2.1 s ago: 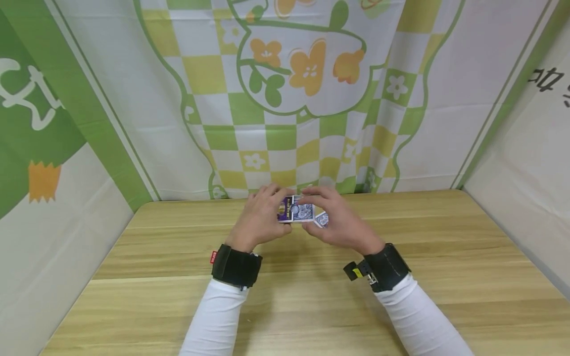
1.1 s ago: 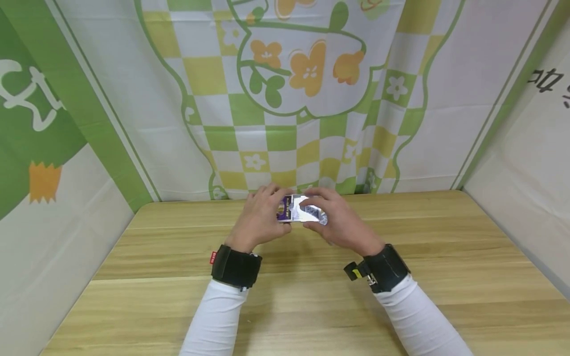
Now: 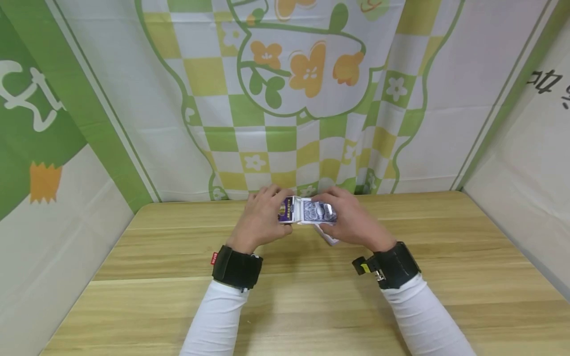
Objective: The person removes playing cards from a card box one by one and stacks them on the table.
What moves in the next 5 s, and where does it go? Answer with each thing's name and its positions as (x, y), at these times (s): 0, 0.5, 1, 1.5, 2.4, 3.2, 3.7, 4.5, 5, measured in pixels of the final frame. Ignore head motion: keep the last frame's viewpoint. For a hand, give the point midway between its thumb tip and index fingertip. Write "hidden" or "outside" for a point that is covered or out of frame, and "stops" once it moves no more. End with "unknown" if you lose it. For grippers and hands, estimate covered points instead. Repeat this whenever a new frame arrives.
blue-backed playing card: (319, 211) (329, 206) (327, 210) (325, 216) (326, 218) (325, 220) stops
right hand: (308, 213) (321, 207) (319, 212) (315, 220) stops

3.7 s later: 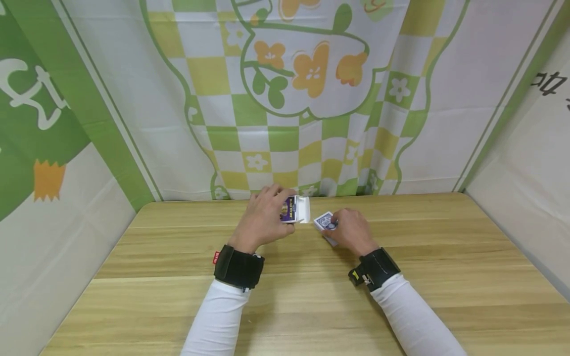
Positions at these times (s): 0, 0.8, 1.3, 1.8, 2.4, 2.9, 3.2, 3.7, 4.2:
right hand: (318, 226) (319, 227) (319, 224) (313, 207) (295, 208) (294, 212) (295, 211) (294, 216) (294, 217)

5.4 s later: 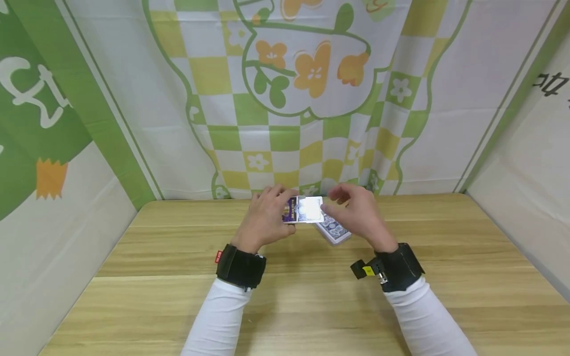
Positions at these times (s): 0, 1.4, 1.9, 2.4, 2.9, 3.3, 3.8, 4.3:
blue-backed playing card: (309, 209) (320, 209) (330, 207) (333, 206) (329, 211) (328, 216) (328, 219) (327, 221)
right hand: (316, 204) (312, 214) (322, 212) (327, 211) (323, 216) (320, 222) (320, 226) (321, 228)

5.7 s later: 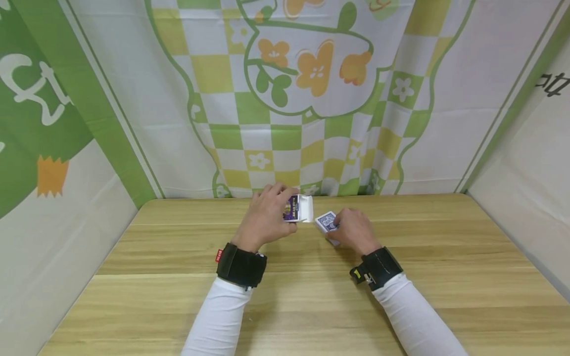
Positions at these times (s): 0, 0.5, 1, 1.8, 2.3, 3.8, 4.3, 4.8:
right hand: (322, 229) (322, 229) (322, 230) (322, 229) (321, 228) (298, 210) stops

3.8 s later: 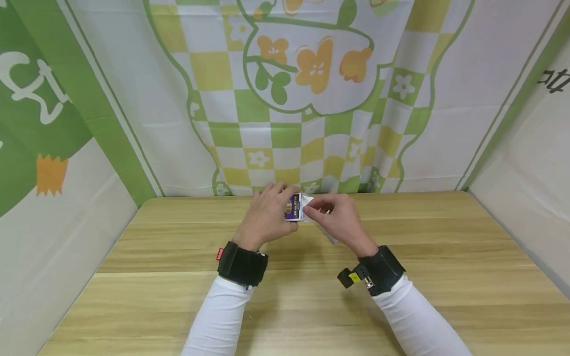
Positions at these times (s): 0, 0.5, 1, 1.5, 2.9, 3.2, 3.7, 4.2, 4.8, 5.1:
blue-backed playing card: hidden hidden (304, 207) (309, 206) (311, 206) (311, 206) (316, 206) (323, 207) (339, 193) (339, 194)
right hand: (298, 209) (299, 210) (300, 210) (311, 207) (300, 213) (300, 213) (305, 213) (316, 213) (330, 199) (330, 200)

